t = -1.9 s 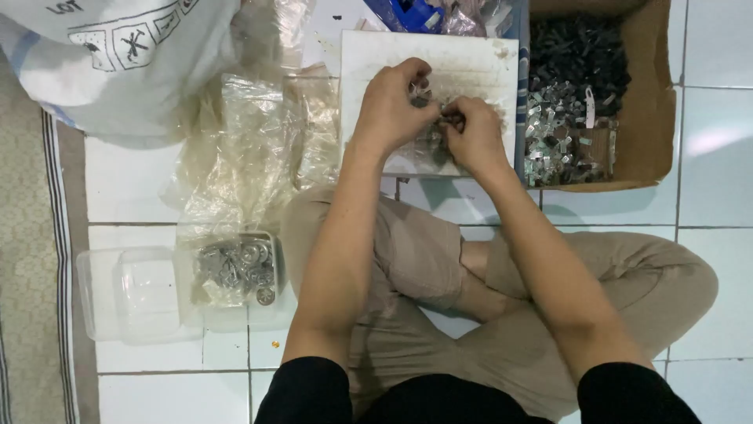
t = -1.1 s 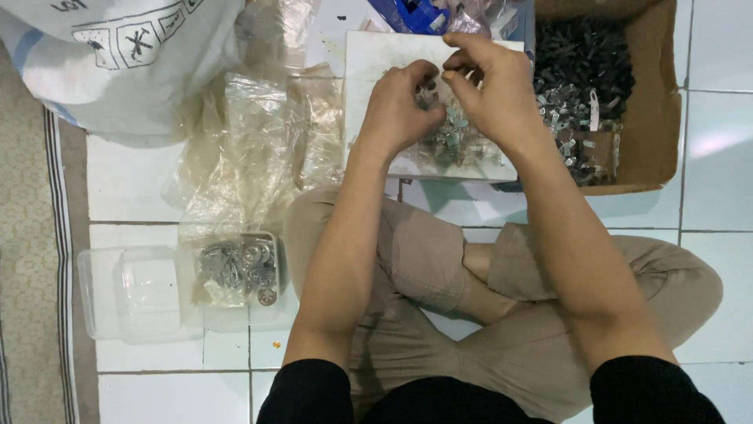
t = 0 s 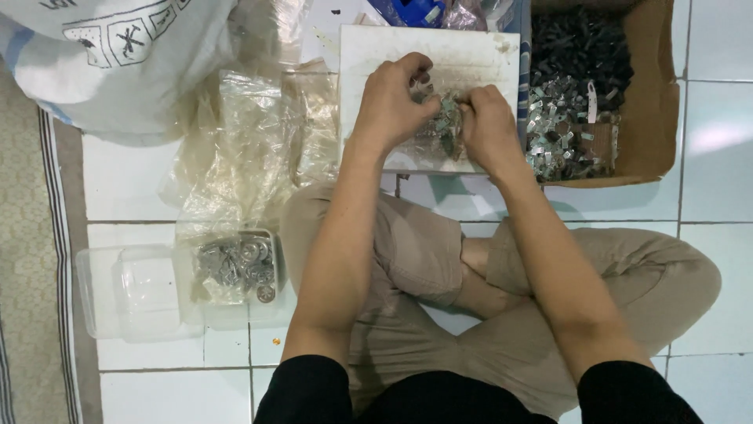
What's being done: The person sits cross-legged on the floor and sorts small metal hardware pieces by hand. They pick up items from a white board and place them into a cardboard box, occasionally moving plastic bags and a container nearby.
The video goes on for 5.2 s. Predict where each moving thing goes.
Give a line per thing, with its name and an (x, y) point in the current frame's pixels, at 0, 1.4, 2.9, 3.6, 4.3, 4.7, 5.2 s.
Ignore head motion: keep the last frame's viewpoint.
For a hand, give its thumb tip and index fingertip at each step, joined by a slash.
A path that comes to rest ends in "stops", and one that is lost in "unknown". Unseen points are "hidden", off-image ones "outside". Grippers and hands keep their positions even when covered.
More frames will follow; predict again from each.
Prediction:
small clear plastic bag of metal pieces: (421, 88) (420, 86) (423, 89) (427, 93) (441, 101) (450, 89) (443, 89)
small pile of silver metal pieces: (447, 121) (432, 128) (437, 131) (451, 81) hidden hidden hidden
left hand: (432, 100)/(432, 69) (432, 100)/(431, 71) (437, 101)/(433, 72) (437, 105)/(437, 78) (448, 117)/(444, 85) (437, 91)/(444, 82) (432, 75)/(434, 63)
right hand: (469, 107)/(461, 106) (443, 118)/(445, 116) (462, 141)/(453, 132) (455, 77)/(458, 73) (456, 85)/(457, 58) (465, 66)/(471, 48) (463, 80)/(447, 90)

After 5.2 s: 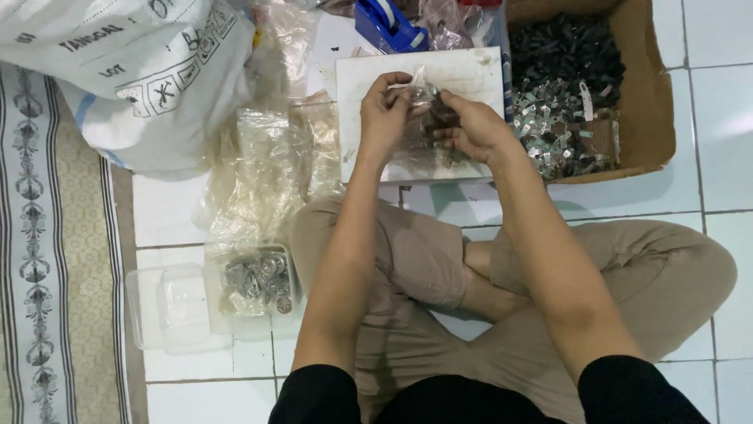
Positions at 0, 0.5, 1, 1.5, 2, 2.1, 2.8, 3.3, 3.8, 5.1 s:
small clear plastic bag of metal pieces: (424, 101) (429, 108) (433, 113) (434, 113) (425, 111) (423, 111) (427, 105) (422, 102) (242, 216) (202, 290)
left hand: (411, 91)/(411, 80) (409, 107)/(405, 103) (416, 114)/(411, 109) (421, 106)/(412, 110) (408, 117)/(409, 120) (404, 113)/(407, 117) (402, 117)/(410, 117) (384, 124)/(387, 124) (208, 263)/(204, 263) (341, 273)/(320, 252)
right hand: (440, 92)/(430, 102) (443, 103)/(451, 102) (453, 101)/(455, 102) (450, 100)/(454, 103) (423, 140)/(434, 98) (419, 146)/(420, 111) (424, 122)/(427, 92) (417, 118)/(427, 92) (225, 224)/(218, 205) (470, 227)/(490, 221)

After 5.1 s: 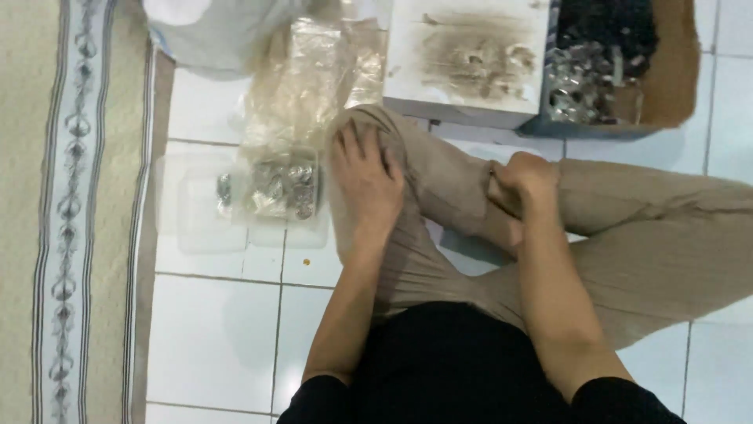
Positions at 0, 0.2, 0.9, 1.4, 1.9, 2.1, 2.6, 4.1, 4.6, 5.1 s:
bunch of small silver metal pieces: hidden hidden hidden hidden hidden hidden (582, 63) (483, 58) stops
left hand: (384, 149)/(368, 125) (412, 155)/(388, 127) (435, 133)/(415, 120) (517, 139)/(520, 134) (508, 141)/(508, 138) (508, 144)/(509, 140) (561, 70)/(547, 64) (695, 43)/(715, 8) (575, 79)/(585, 79) (552, 99)/(549, 103)
right hand: (495, 158)/(512, 159) (521, 161)/(541, 175) (496, 174)/(501, 172) (555, 116)/(559, 92) (552, 114)/(546, 97) (555, 105)/(558, 94) (579, 67)/(589, 68) (564, 37)/(552, 33) (567, 113)/(566, 105) (577, 124)/(571, 122)

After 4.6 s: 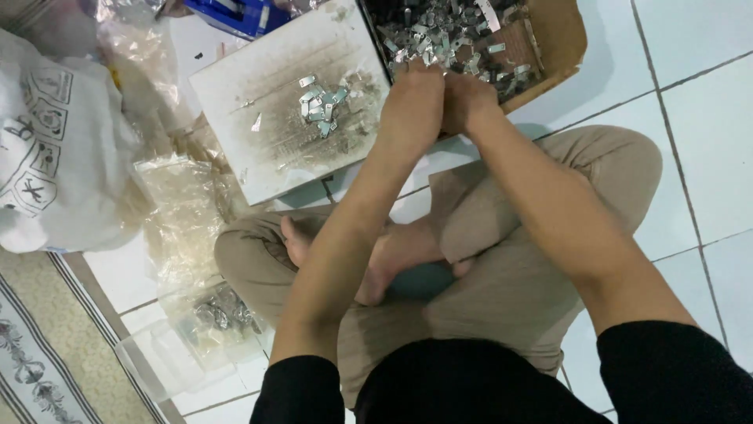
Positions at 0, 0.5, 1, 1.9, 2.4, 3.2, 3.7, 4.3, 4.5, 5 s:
left hand: (420, 91)/(433, 80) (427, 91)/(428, 92) (425, 88)/(427, 95) (279, 120)/(270, 81) (310, 131)/(300, 101) (434, 108)/(439, 103) (437, 85)/(436, 68) (428, 58)/(429, 53) (427, 59)/(439, 60) (440, 66)/(443, 58)
right hand: (442, 113)/(441, 96) (465, 109)/(459, 107) (460, 91)/(461, 92) (329, 104)/(326, 79) (332, 110)/(310, 88) (454, 100)/(451, 103) (459, 68)/(444, 68) (454, 56)/(440, 69) (461, 61)/(441, 56) (465, 52)/(457, 51)

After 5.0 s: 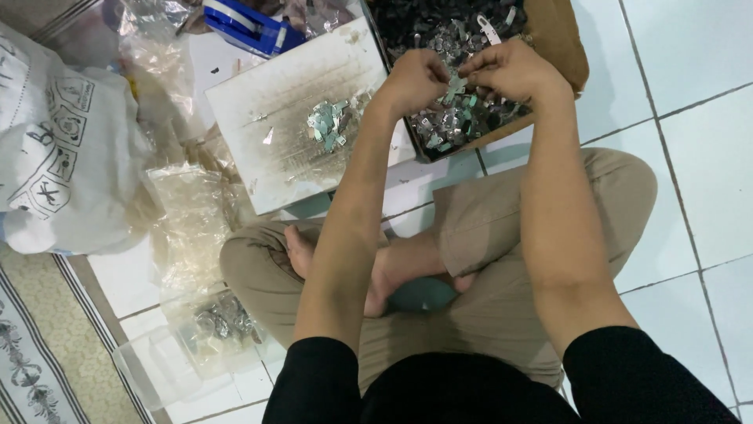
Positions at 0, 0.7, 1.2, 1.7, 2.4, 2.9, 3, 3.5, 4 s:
small clear plastic bag: hidden hidden hidden hidden hidden (204, 208) (230, 205) (216, 200) (277, 172)
handful of small silver metal pieces: (455, 87) (328, 116) hidden hidden hidden hidden hidden hidden hidden
left hand: (445, 91)/(448, 83) (309, 117)/(311, 110) (305, 160)/(292, 134) (271, 174)/(262, 152) (232, 199)/(243, 196) (188, 208)/(192, 215) (205, 197)/(211, 204) (198, 204)/(211, 207) (236, 167)/(257, 164)
right hand: (469, 78)/(461, 77) (356, 107)/(352, 109) (339, 139)/(335, 98) (326, 149)/(308, 123) (323, 147)/(312, 132) (320, 153)/(312, 142) (310, 169)/(298, 158) (299, 187)/(290, 180) (300, 176)/(298, 162)

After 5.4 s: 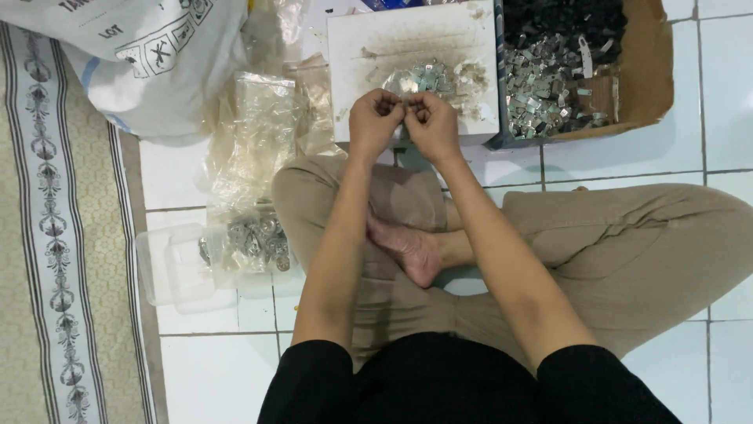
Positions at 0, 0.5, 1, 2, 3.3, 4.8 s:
small clear plastic bag: (401, 87) (377, 79) (394, 81) (374, 68) (364, 58) (367, 60)
bunch of small silver metal pieces: (432, 79) (432, 79) (432, 79) (413, 81) (397, 91) (403, 76)
left hand: (400, 108)/(400, 103) (383, 92)/(385, 89) (396, 98)/(392, 65) (387, 84)/(390, 75) (381, 72)/(389, 62) (385, 78)/(390, 63)
right hand: (408, 110)/(404, 103) (391, 93)/(385, 86) (406, 96)/(399, 93) (426, 80)/(420, 68) (407, 76)/(409, 72) (400, 91)/(417, 58)

